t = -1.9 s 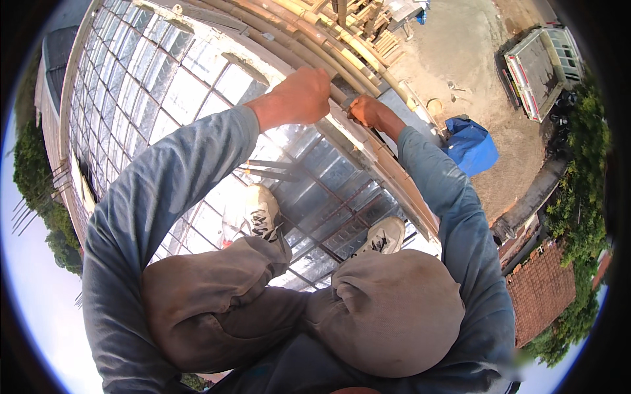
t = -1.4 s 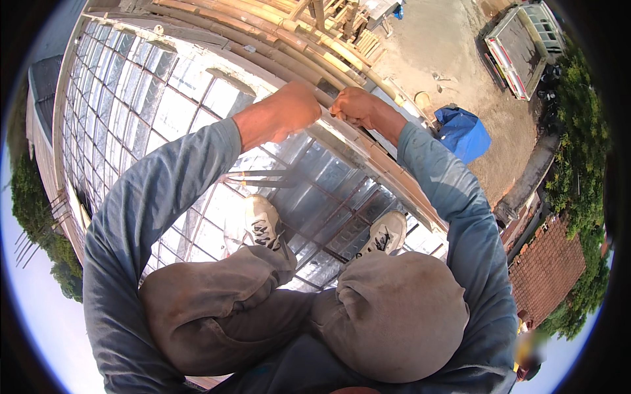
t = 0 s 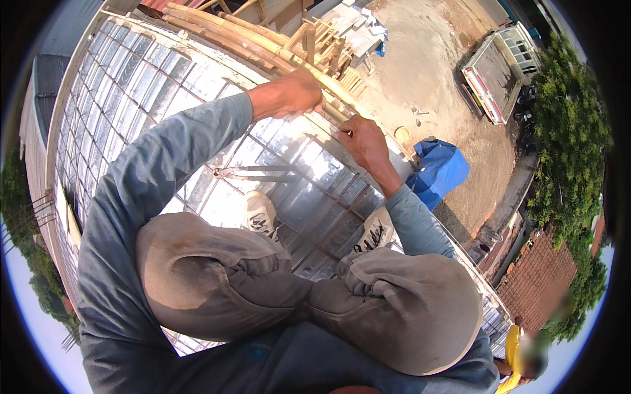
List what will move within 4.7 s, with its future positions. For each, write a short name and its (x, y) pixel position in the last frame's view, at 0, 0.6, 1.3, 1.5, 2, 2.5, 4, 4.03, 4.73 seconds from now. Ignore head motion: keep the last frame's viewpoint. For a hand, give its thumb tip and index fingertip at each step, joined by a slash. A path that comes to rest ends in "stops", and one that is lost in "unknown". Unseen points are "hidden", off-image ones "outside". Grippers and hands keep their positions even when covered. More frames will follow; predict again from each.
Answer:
long-handled metal pincers: (246, 173) (246, 173) (246, 173) (246, 173) (246, 173) (246, 173) (216, 197) (216, 200) (213, 188)
thin tie wire: (330, 120) (314, 116) (323, 117) (308, 120) (296, 140) (299, 142) (292, 160) (292, 161) (288, 165)
left hand: (315, 100)/(312, 109) (314, 121)/(316, 124) (335, 129)/(335, 115) (336, 118)/(355, 89) (296, 145)/(281, 146) (299, 143)/(293, 158) (240, 198)/(233, 198) (240, 200)/(231, 200) (283, 174)/(284, 172)
right hand: (338, 136)/(341, 134) (327, 131)/(326, 126) (316, 131)/(314, 125) (308, 143)/(306, 141) (297, 150)/(297, 148) (298, 154)/(306, 153) (296, 166)/(304, 168) (296, 166)/(304, 169) (291, 166)/(298, 168)

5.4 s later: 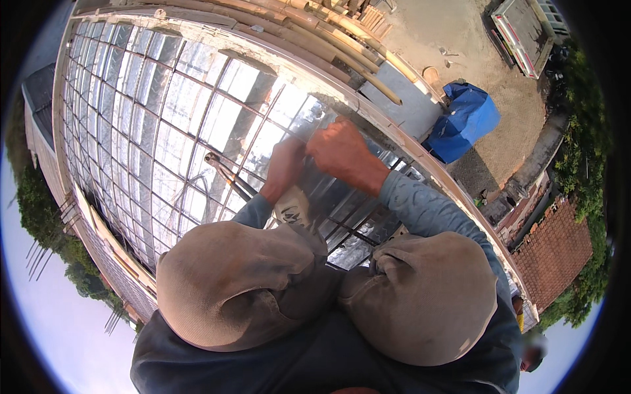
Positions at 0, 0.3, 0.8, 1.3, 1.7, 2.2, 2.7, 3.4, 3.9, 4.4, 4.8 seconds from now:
thin tie wire: (309, 141) (305, 138) (309, 136) (320, 136) (324, 136) (326, 135) (304, 142) (336, 146) (338, 154) (321, 136) (332, 134)
left hand: (305, 152)/(304, 148) (297, 147)/(296, 143) (311, 146)/(308, 133) (316, 142)/(304, 125) (315, 141)/(303, 121) (315, 138)/(302, 119) (300, 142)/(286, 126) (318, 146)/(319, 144) (320, 149)/(322, 145) (317, 133)/(320, 127) (343, 105)/(345, 118)
right hand: (314, 152)/(318, 153) (312, 149)/(316, 151) (319, 151)/(318, 145) (331, 147)/(325, 130) (327, 147)/(323, 134) (322, 150)/(325, 141) (320, 150)/(321, 144) (357, 162)/(351, 158) (352, 164)/(349, 168) (321, 142)/(322, 148) (325, 145)/(323, 147)

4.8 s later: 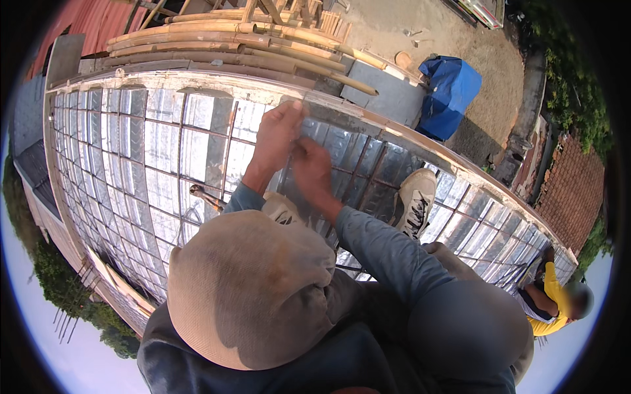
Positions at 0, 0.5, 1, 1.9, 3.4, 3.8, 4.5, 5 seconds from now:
left hand: (297, 102)/(304, 115) (296, 111)/(302, 124) (296, 116)/(302, 126) (296, 95)/(294, 117) (283, 144)/(288, 132) (283, 145)/(288, 141) stops
right hand: (296, 147)/(295, 150) (301, 148)/(298, 148) (295, 149)/(294, 151) (295, 153)/(293, 148) (292, 142)/(294, 145) (292, 140)/(294, 139) (298, 137)/(295, 134) (295, 135)/(292, 122)

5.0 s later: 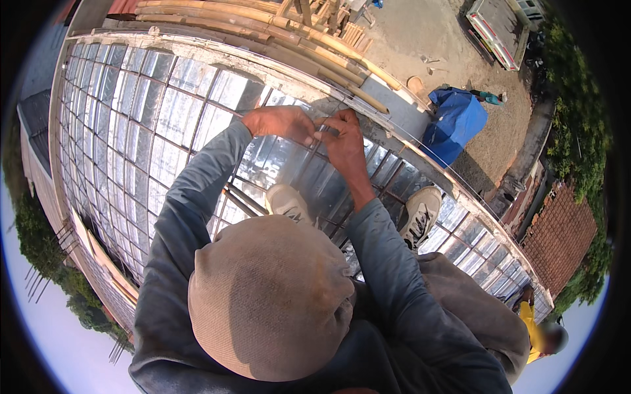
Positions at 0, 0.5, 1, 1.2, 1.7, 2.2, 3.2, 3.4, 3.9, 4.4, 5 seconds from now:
thin tie wire: (319, 127) (320, 123) (318, 124) (317, 124) (317, 126) (316, 129) (315, 134) (313, 138) (302, 147) stops
left hand: (308, 144)/(309, 142) (307, 140)/(308, 142) (307, 139)/(307, 142) (309, 138)/(307, 141) (310, 132)/(307, 132) (308, 129)/(306, 129) (305, 130)/(303, 131) (303, 134)/(305, 135) (299, 153)/(299, 138) stops
right hand: (318, 135)/(318, 121) (323, 118)/(320, 126) (322, 116)/(317, 124) (325, 114)/(320, 125) (321, 120)/(329, 134) (318, 125)/(323, 137) (317, 137)/(317, 142) (320, 138)/(318, 141) (304, 153)/(308, 153) (302, 161)/(302, 159) (298, 160)/(296, 166)

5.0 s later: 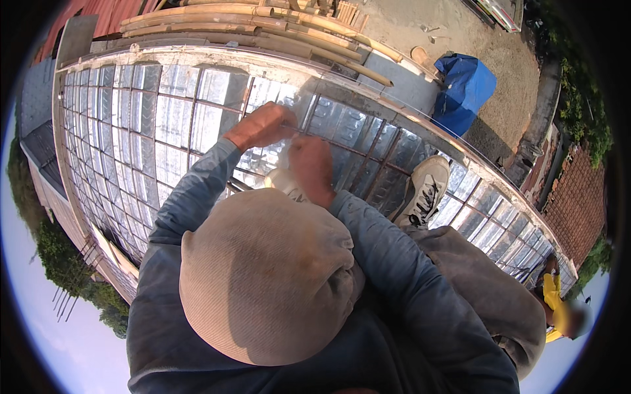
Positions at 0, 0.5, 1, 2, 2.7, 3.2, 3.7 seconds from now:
thin tie wire: (297, 132) (299, 134) (300, 130) (309, 120) (308, 120) (305, 122) (303, 122)
left hand: (292, 133)/(292, 128) (292, 136)/(294, 127) (295, 134)/(292, 129) (289, 133)/(291, 130) (286, 130)/(291, 117) (294, 137)/(292, 139) (301, 133)/(283, 118)
right hand: (293, 143)/(294, 149) (296, 147)/(302, 147) (297, 146)/(303, 139) (315, 112)/(319, 119) (311, 116)/(313, 115) (307, 111)/(307, 113) (309, 123)/(302, 110)

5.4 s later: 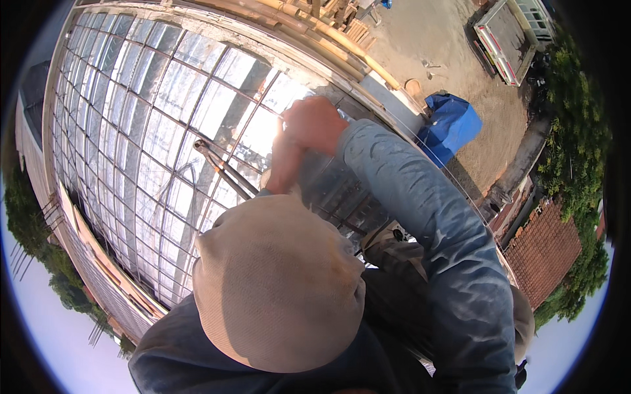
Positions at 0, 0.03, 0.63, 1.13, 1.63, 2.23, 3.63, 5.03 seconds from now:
thin tie wire: hidden hidden (312, 124) (315, 123) (318, 123) (312, 122) (294, 107) (309, 116)
left hand: (307, 129)/(298, 111) (307, 131)/(295, 112) (314, 129)/(290, 110) (313, 131)/(305, 121) (312, 128)/(315, 125) (308, 132)/(305, 122) (292, 123)/(295, 105) (304, 129)/(308, 119)
right hand: (295, 128)/(296, 122) (295, 129)/(296, 122) (313, 123)/(318, 122) (311, 122)/(316, 119) (408, 146)/(406, 146) (389, 209)/(388, 206) (374, 200)/(371, 193) (420, 166)/(426, 160)

